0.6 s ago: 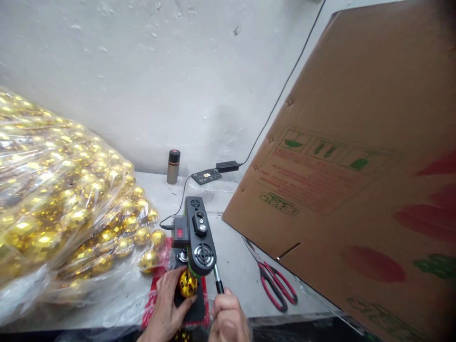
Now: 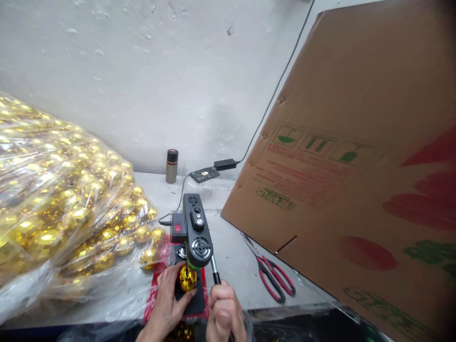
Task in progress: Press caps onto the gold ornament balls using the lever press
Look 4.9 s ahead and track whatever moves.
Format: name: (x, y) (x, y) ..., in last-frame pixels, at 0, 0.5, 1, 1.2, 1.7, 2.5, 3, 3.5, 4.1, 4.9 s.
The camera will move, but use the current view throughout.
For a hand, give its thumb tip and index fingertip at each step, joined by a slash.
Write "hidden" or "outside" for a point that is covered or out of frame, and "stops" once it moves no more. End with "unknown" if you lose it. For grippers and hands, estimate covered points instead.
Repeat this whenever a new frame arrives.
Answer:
gold faceted ornament ball: (149, 257) (149, 257) (149, 257) (149, 257) (149, 257) (159, 251) (159, 270) (179, 269) (187, 276) (188, 278)
press lever with black grip: (220, 293) (220, 292) (218, 292) (217, 291) (223, 295) (226, 294) (230, 287) (229, 291) (227, 295) (221, 291)
left hand: (186, 286)/(181, 266) (187, 285)/(183, 265) (186, 284)/(181, 264) (186, 284)/(181, 264) (186, 283)/(181, 262) (157, 259)/(158, 240) (161, 269)/(157, 257) (177, 271)/(169, 259) (184, 283)/(182, 263) (184, 289)/(183, 264)
right hand: (223, 306)/(202, 317) (224, 306)/(203, 317) (223, 307)/(203, 316) (218, 307)/(201, 316) (222, 296)/(207, 309) (221, 285)/(212, 310) (225, 273)/(215, 301) (224, 278)/(213, 304) (225, 285)/(210, 307) (223, 305)/(204, 319)

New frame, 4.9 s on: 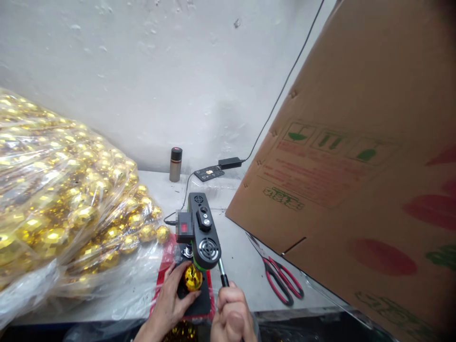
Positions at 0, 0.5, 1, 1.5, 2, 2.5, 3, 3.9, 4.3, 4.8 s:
gold faceted ornament ball: (162, 234) (162, 234) (162, 234) (162, 234) (162, 234) (162, 234) (154, 261) (188, 274) (192, 276) (192, 278)
press lever with black grip: (228, 294) (228, 293) (227, 292) (221, 296) (238, 289) (234, 297) (239, 294) (238, 298) (239, 297) (229, 294)
left hand: (189, 289)/(187, 264) (189, 289)/(187, 264) (190, 289)/(187, 264) (190, 287)/(188, 263) (185, 293)/(182, 267) (162, 235)/(165, 228) (157, 254)/(155, 252) (186, 280)/(187, 260) (191, 283)/(190, 261) (195, 287)/(191, 267)
right hand: (231, 308)/(211, 322) (231, 310)/(212, 322) (237, 315)/(212, 321) (227, 310)/(207, 318) (231, 281)/(219, 299) (228, 288)/(219, 309) (234, 281)/(222, 312) (232, 283)/(220, 306) (235, 286)/(220, 308) (234, 304)/(215, 324)

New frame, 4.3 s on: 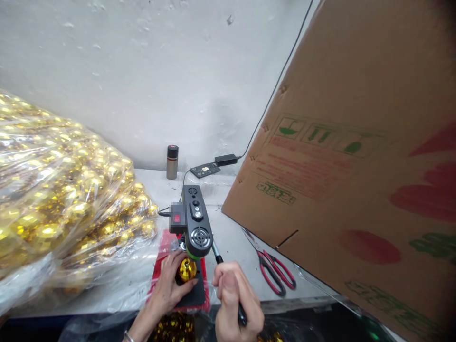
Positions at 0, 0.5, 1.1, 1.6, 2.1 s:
press lever with black grip: (228, 283) (220, 283) stops
right hand: (224, 273)/(210, 294) (224, 291)/(206, 310) (223, 299)/(203, 312) stops

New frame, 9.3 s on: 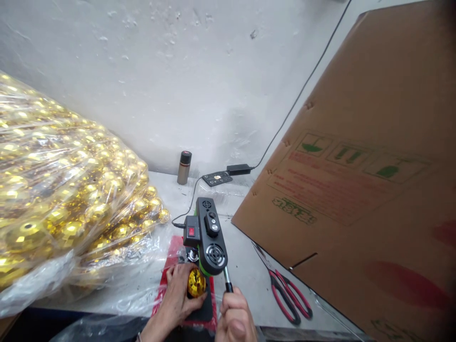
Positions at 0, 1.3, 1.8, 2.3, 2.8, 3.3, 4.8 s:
gold faceted ornament ball: (197, 282) (181, 316) (181, 316) hidden hidden hidden hidden
gold faceted ornament ball: hidden hidden (147, 254) (166, 277) (179, 270) (191, 278) (197, 282)
press lever with black grip: hidden hidden (238, 302) (239, 306) (246, 298) (243, 306) hidden
left hand: (195, 293)/(196, 271) (149, 248)/(153, 240) (152, 251)/(149, 242) (163, 267)/(167, 266) (178, 263)/(175, 257) (191, 285)/(186, 264) (199, 292)/(194, 270)

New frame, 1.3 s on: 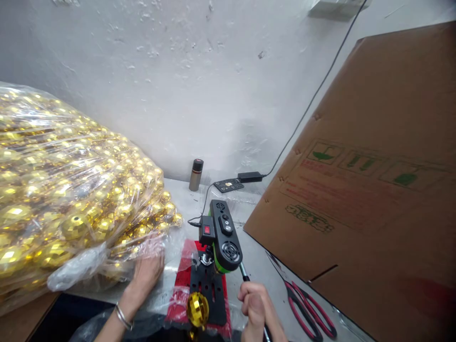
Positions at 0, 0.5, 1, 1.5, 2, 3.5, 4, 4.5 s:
gold faceted ornament ball: hidden (163, 254) (181, 278) (192, 275) (204, 284) (210, 288) stops
press lever with black grip: hidden (253, 303) (254, 306) (261, 296) (259, 304) hidden hidden hidden
left hand: (165, 249)/(167, 242) (168, 251)/(164, 244) (178, 267)/(181, 268) (192, 266)/(188, 261) (204, 290)/(198, 269) (212, 299)/(207, 276) (210, 299)/(207, 275) (208, 296)/(204, 274)

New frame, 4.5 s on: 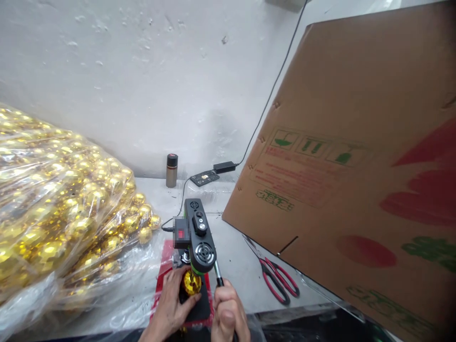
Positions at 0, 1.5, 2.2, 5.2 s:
gold faceted ornament ball: hidden (154, 281) (185, 279) (195, 282)
press lever with black grip: hidden hidden (231, 294) (219, 296)
left hand: (192, 292)/(187, 271) (149, 272)/(152, 266) (185, 285)/(177, 266) (195, 290)/(192, 271)

